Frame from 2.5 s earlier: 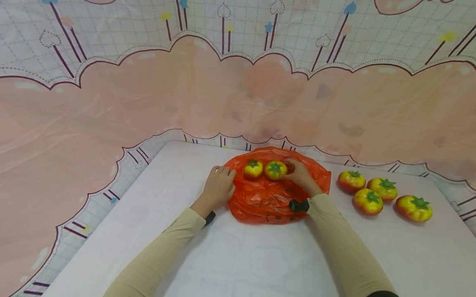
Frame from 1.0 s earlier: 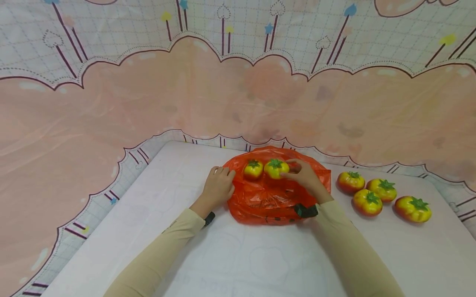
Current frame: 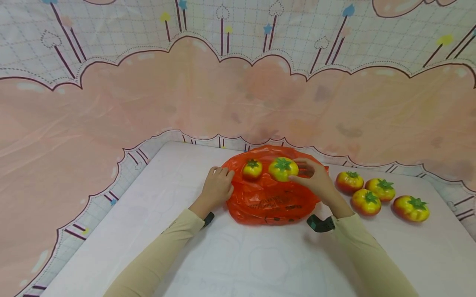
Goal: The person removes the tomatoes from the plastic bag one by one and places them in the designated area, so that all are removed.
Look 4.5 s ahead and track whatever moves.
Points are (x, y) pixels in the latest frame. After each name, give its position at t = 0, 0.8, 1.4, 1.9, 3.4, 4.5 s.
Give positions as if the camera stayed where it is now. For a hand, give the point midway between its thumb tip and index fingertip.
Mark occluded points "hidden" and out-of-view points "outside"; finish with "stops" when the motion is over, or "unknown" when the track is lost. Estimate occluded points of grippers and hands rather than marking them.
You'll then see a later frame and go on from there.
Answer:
yellow-red tomato: (284, 170) (308, 177) (334, 178) (356, 181) (399, 195) (406, 204)
right hand: (285, 169) (312, 176) (339, 178) (361, 181) (405, 194) (413, 202)

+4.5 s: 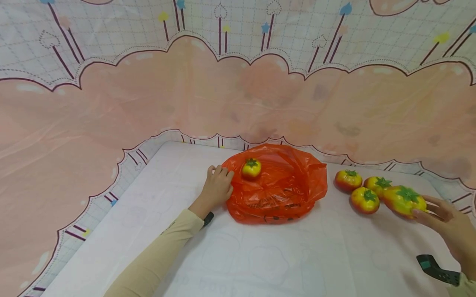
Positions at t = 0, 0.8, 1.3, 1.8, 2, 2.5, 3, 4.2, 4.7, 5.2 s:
yellow-red tomato: (404, 201) (403, 210) (400, 209) (397, 210) (396, 210) (395, 213) (394, 215) (394, 220) (396, 221) (399, 221)
right hand: (411, 200) (415, 211) (413, 213) (412, 214) (411, 215) (410, 218) stops

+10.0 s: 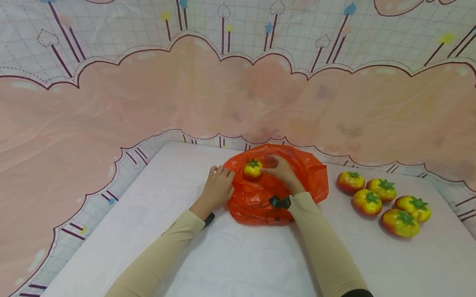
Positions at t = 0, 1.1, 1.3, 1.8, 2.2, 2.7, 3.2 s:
yellow-red tomato: (253, 169) (253, 169) (253, 168) (255, 167) (256, 166) (259, 167) (271, 172)
right hand: (257, 163) (250, 167) (250, 167) (249, 166) (252, 165) (256, 166) (267, 171)

